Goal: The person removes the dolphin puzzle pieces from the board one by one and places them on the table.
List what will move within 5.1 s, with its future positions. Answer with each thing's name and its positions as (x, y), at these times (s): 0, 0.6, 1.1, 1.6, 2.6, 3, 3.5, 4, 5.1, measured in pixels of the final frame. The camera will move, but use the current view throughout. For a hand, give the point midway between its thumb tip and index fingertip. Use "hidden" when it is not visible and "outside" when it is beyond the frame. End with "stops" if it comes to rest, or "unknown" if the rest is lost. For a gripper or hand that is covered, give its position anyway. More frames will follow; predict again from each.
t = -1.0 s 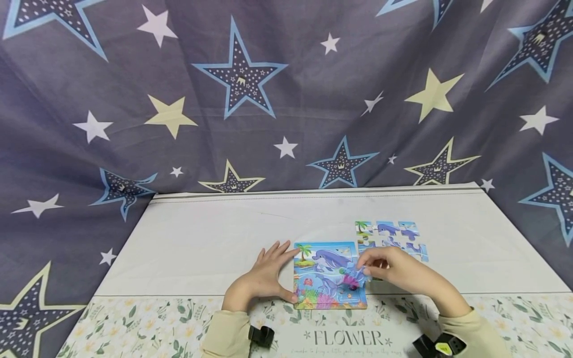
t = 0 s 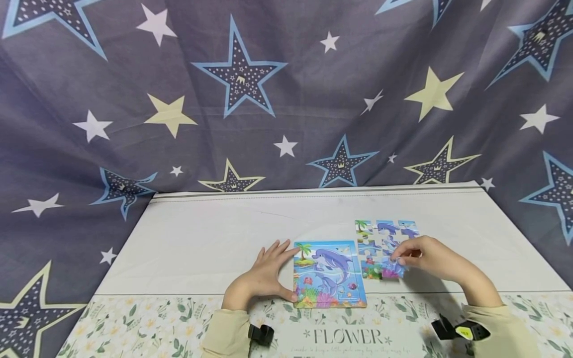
blue puzzle piece with red fish: (351, 288) (351, 288) (351, 288) (351, 288) (352, 285) (357, 280) (357, 281) (351, 284) (385, 270)
right hand: (388, 261) (392, 265) (392, 263) (378, 261) (338, 283) (338, 284) (340, 284) (340, 280) (374, 260)

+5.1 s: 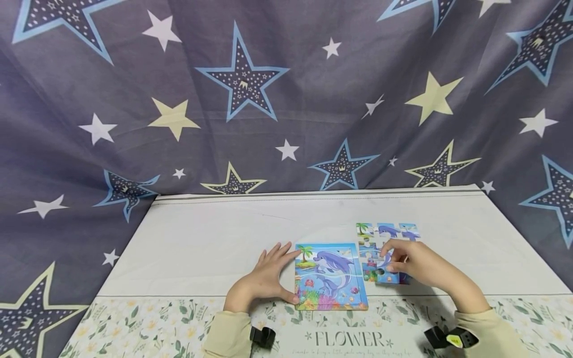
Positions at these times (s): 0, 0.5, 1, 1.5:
blue puzzle piece with red fish: (387, 272) (402, 271) (417, 272) (423, 274)
right hand: (375, 263) (390, 262) (404, 263) (410, 264)

